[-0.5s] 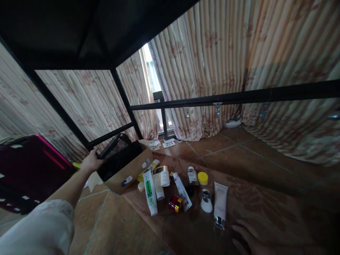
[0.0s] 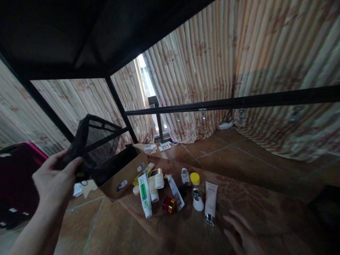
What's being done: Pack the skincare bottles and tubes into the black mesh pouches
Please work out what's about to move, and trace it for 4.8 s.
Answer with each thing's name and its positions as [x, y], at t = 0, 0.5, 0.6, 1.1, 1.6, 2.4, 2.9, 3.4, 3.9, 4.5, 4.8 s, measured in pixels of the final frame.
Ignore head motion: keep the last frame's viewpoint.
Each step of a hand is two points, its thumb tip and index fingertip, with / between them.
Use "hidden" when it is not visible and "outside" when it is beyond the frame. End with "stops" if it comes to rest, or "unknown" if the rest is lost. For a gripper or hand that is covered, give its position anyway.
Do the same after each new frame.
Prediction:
black mesh pouch: [95, 144] [263, 203] [266, 207] [272, 225] [271, 227] [272, 227] [271, 226] stops
left hand: [82, 157]/[69, 152] [261, 235]/[266, 217] [281, 243]/[279, 228] [251, 218]/[256, 201] [243, 213]/[252, 196] stops
right hand: [229, 229]/[224, 220] [298, 224]/[287, 213] [300, 224]/[285, 211] [287, 231]/[291, 207] [306, 236]/[310, 215] [303, 229]/[302, 213] [303, 228]/[297, 214] [299, 226]/[293, 217] stops

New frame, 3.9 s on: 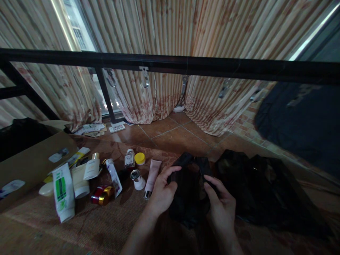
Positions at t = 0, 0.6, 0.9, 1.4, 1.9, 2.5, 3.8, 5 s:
black mesh pouch: [190, 190] [190, 189] [190, 188] [190, 190] [188, 179] [201, 179] [198, 179] [194, 185]
white bottle with silver cap: [138, 181] [138, 181] [138, 181] [138, 181] [138, 181] [138, 181] [138, 181] [135, 174]
left hand: [173, 185]/[181, 170] [173, 185]/[182, 170] [173, 185]/[181, 170] [173, 184]/[181, 170] [170, 182]/[178, 168] [175, 186]/[185, 171] [173, 175]/[175, 168] [140, 169]/[139, 168]
right hand: [206, 184]/[204, 177] [206, 184]/[204, 178] [206, 183]/[204, 177] [204, 187]/[202, 178] [183, 238]/[184, 217] [184, 216]/[185, 195] [182, 200]/[180, 197] [172, 204]/[173, 208]

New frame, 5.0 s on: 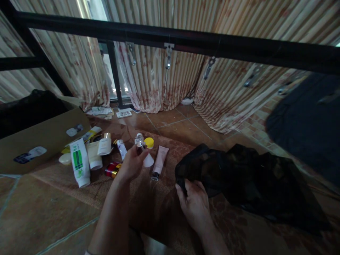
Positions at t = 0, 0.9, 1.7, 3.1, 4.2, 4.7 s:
white bottle with silver cap: [144, 154] [159, 147] [170, 148] [177, 154] [179, 153] [181, 156]
left hand: [151, 150]/[149, 149] [154, 146]/[158, 141] [173, 152]/[174, 141] [183, 160]/[184, 153] [182, 159]/[185, 152] [180, 166]/[184, 151]
right hand: [178, 185]/[178, 188] [175, 187]/[174, 191] [174, 186]/[173, 190] [172, 185]/[172, 189] [171, 185]/[172, 190] [171, 186]/[170, 187]

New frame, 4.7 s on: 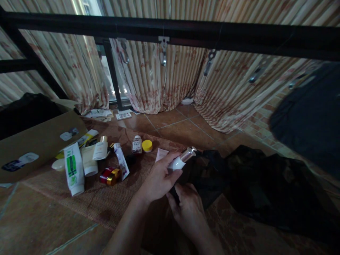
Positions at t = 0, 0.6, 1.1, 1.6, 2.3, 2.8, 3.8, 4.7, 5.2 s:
black mesh pouch: [201, 176] [205, 175] [204, 174] [204, 175] [205, 175] [204, 174] [205, 173] [207, 174] [207, 174]
white bottle with silver cap: [181, 160] [187, 171] [182, 174] [183, 177] [185, 179] [185, 178] [183, 174] [186, 175] [186, 175]
left hand: [180, 172]/[184, 155] [187, 178]/[189, 170] [187, 179]/[192, 174] [188, 179]/[195, 175] [190, 185]/[195, 177] [193, 185]/[196, 177] [192, 173]/[197, 166] [194, 180]/[195, 165] [196, 180]/[195, 166]
right hand: [170, 193]/[170, 194] [171, 194]/[167, 187] [172, 193]/[169, 192] [173, 193]/[170, 191] [173, 193]/[170, 190] [174, 194]/[170, 190] [174, 195]/[170, 193] [174, 194]/[170, 187] [174, 194]/[170, 187]

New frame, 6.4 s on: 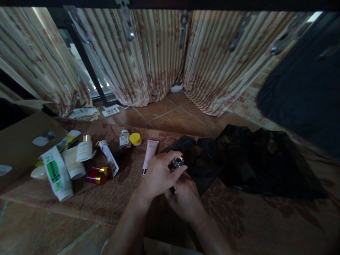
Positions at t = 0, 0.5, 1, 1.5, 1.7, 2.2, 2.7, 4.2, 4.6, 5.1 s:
left hand: [184, 167]/[184, 158] [180, 166]/[182, 161] [181, 168]/[183, 160] [182, 164]/[181, 151] [183, 165]/[185, 154] [183, 166]/[184, 155] stops

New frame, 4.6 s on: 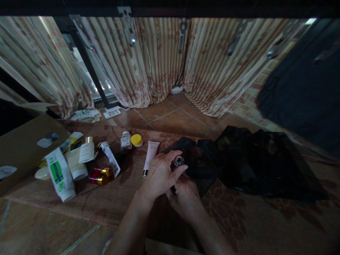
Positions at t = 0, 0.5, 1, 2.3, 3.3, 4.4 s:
black mesh pouch: [198, 162] [198, 163] [196, 163] [198, 161] [205, 173] [203, 173]
white bottle with silver cap: [177, 162] [178, 163] [178, 163] [181, 162] [187, 165] [187, 165]
left hand: [185, 167]/[183, 154] [184, 167]/[183, 155] [184, 167]/[183, 155] [184, 164]/[184, 152] [191, 165]/[190, 157] [191, 166]/[191, 158]
right hand: [168, 185]/[163, 180] [168, 186]/[163, 177] [167, 185]/[162, 180] [166, 184]/[163, 178] [179, 195]/[180, 182] [181, 193]/[179, 184]

